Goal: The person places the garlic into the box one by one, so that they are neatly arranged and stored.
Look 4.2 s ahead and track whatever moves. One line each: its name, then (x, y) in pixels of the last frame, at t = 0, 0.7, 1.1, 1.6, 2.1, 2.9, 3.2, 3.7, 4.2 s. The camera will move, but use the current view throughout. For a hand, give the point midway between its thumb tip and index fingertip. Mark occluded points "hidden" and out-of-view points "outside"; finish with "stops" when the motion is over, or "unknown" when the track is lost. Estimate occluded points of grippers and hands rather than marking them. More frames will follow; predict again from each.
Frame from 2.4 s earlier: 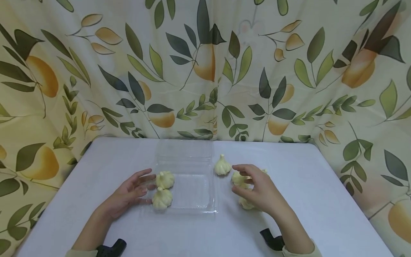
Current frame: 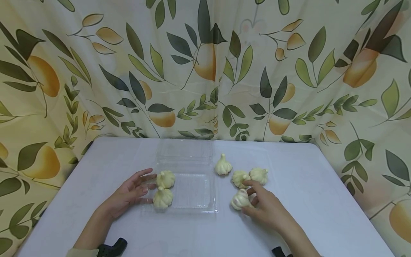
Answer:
white garlic bulb: (241, 200) (228, 192) (228, 193) (229, 193) (229, 196) (229, 185) (227, 176) (215, 172) (211, 176)
right hand: (249, 195) (237, 188) (233, 188) (235, 190) (235, 194) (233, 184) (232, 176) (221, 171) (216, 175)

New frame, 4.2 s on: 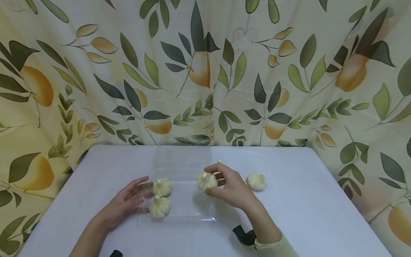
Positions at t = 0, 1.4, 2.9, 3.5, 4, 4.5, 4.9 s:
white garlic bulb: (207, 182) (195, 191) (185, 198) (182, 202) (176, 204) (175, 204) (177, 207)
right hand: (212, 181) (201, 190) (191, 197) (187, 200) (182, 203) stops

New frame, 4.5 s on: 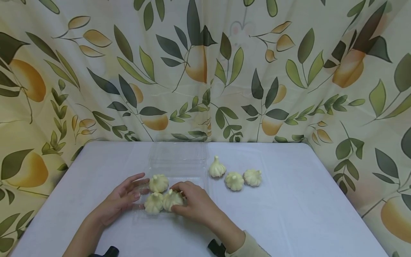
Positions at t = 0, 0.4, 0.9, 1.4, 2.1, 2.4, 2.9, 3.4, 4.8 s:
right hand: (178, 199) (180, 199) (181, 198) (184, 190) (210, 170) (217, 166) (224, 163) (231, 160) (254, 160)

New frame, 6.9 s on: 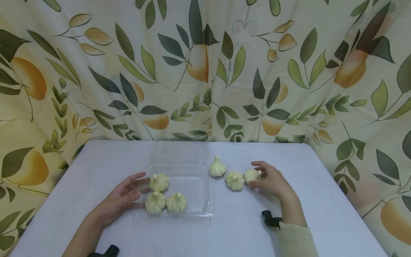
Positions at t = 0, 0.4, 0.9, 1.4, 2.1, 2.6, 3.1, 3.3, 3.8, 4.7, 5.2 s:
white garlic bulb: (252, 176) (252, 175) (252, 170) (252, 165) (252, 164) (250, 164) (249, 164) (247, 164) (243, 163) (237, 163) (231, 165)
right hand: (256, 173) (255, 173) (257, 168) (257, 163) (256, 161) (255, 161) (254, 161) (252, 161) (247, 161) (240, 162) (235, 164)

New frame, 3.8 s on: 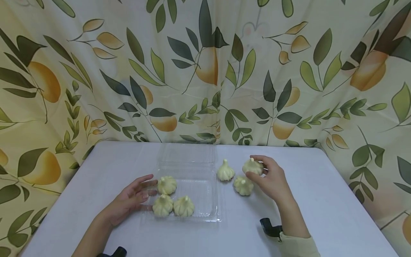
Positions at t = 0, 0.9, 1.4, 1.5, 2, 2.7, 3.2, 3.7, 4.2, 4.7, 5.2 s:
white garlic bulb: (252, 168) (246, 168) (240, 170) (239, 170) (232, 172) (222, 177) (219, 178) (214, 178) (206, 174) (200, 177) (193, 178)
right hand: (256, 165) (249, 166) (244, 168) (242, 169) (235, 172) (225, 176) (221, 178) (217, 177) (210, 173) (202, 176) (196, 177)

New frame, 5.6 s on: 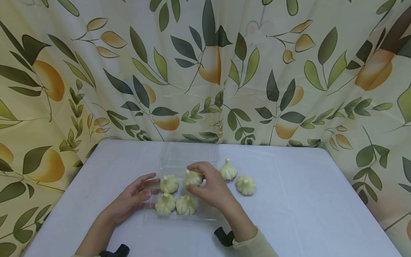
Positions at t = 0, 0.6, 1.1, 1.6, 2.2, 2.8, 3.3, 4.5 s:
right hand: (195, 177) (191, 179) (190, 179) (191, 179) (192, 181) (195, 174) (213, 169) (252, 166)

